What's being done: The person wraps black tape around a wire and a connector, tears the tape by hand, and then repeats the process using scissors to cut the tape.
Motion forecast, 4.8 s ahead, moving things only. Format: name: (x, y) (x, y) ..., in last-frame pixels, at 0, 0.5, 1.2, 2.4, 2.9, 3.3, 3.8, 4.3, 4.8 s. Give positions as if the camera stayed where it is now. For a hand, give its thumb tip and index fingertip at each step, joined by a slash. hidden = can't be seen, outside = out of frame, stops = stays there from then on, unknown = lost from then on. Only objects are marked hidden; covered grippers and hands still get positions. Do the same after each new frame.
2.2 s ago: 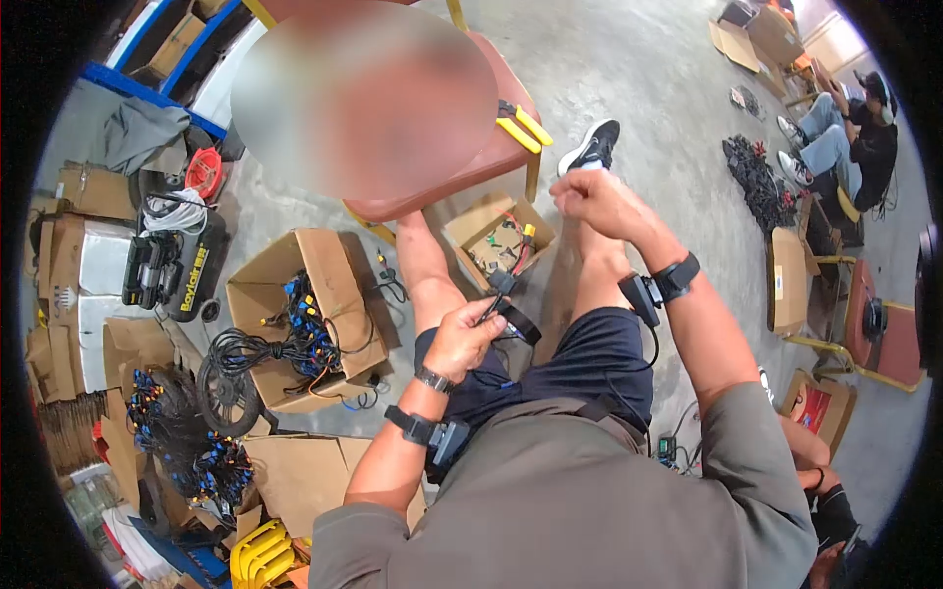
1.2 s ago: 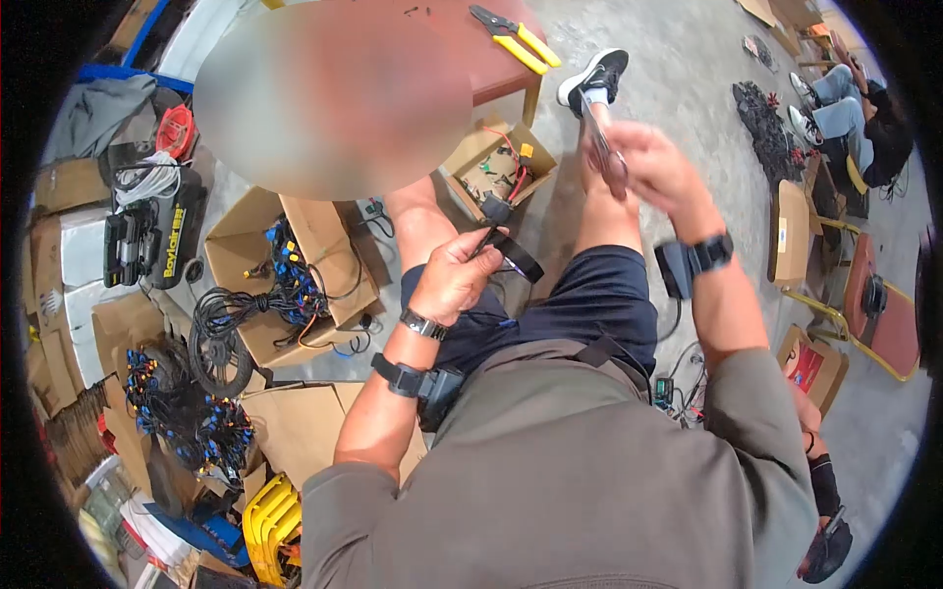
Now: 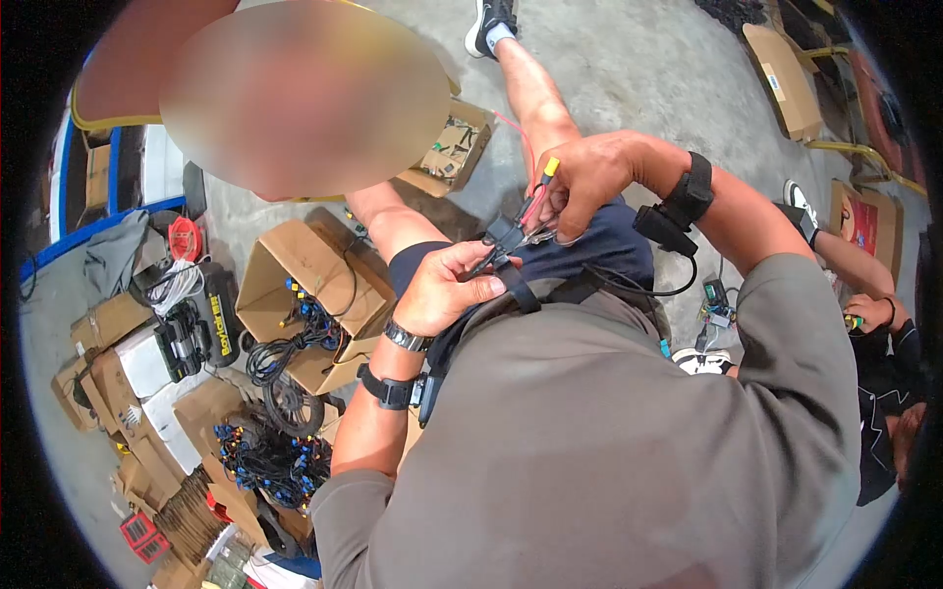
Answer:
black cable with fuse holder and yellow connector: (505, 234) (506, 236) (514, 235) (487, 220) (381, 195) (345, 184) (353, 179) (316, 162) (354, 153)
roll of black electrical tape: (519, 289) (520, 290) (527, 291) (516, 279) (436, 236) (417, 198) (369, 90) (313, 34) (313, 34)
small silver scissors: (535, 237) (533, 239) (541, 239) (458, 126) (314, 86) stops
left hand: (501, 286)/(512, 255) (504, 287)/(515, 257) (505, 286)/(517, 261) (484, 281)/(494, 248) (401, 242)/(399, 211) (379, 211)/(379, 194) (375, 209)/(377, 210) (331, 196)/(337, 187) (359, 216)/(383, 213)
right hand: (562, 242)/(538, 232) (561, 243)/(546, 236) (573, 243)/(553, 233) (484, 127)/(471, 124) (299, 75)/(299, 65) (410, 217)/(397, 181) (366, 89)/(363, 72) (294, 34)/(295, 22) (374, 195)/(356, 176)

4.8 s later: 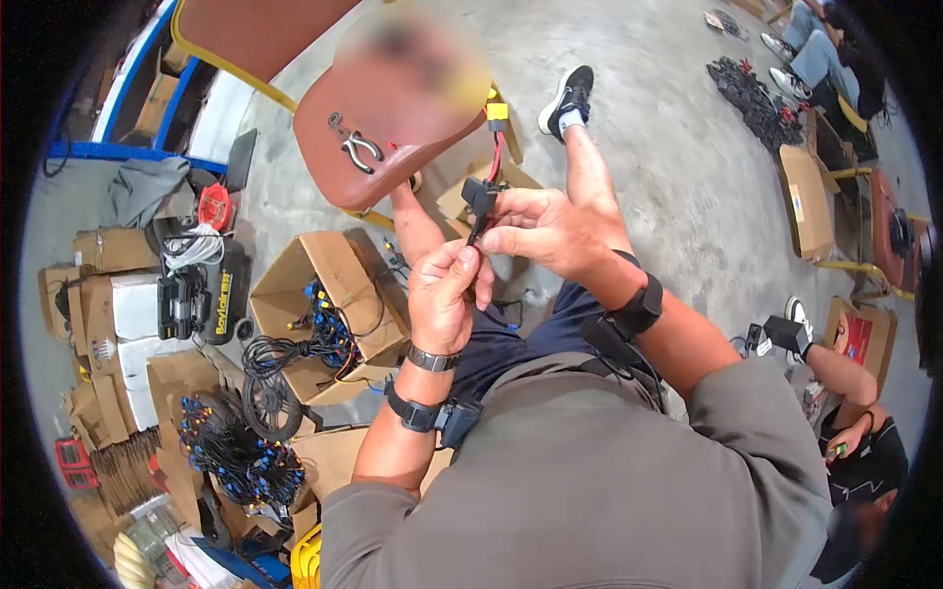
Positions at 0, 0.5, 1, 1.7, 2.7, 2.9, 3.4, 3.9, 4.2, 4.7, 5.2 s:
black cable with fuse holder and yellow connector: (479, 196) (507, 199) (500, 198) (499, 213) (505, 207) (514, 206) (518, 204) (529, 220) (525, 220) (527, 230) (494, 254)
left hand: (466, 250)/(483, 255) (487, 245)/(492, 241) (488, 253)/(498, 258) (490, 274)/(511, 286) (508, 261)/(515, 267) (508, 258)/(512, 265) (522, 247)/(516, 254) (530, 267)/(525, 276) (518, 268)/(518, 274) (523, 261)/(538, 259) (484, 275)/(506, 279)
right hand: (490, 237)/(472, 215) (500, 233)/(497, 228) (505, 237)/(516, 234) (519, 240)/(499, 249) (507, 240)/(519, 249) (521, 239)/(521, 245) (501, 245)/(511, 240) (531, 247)/(530, 251) (532, 250)/(519, 247) (534, 228)/(520, 217) (518, 227)/(489, 189)

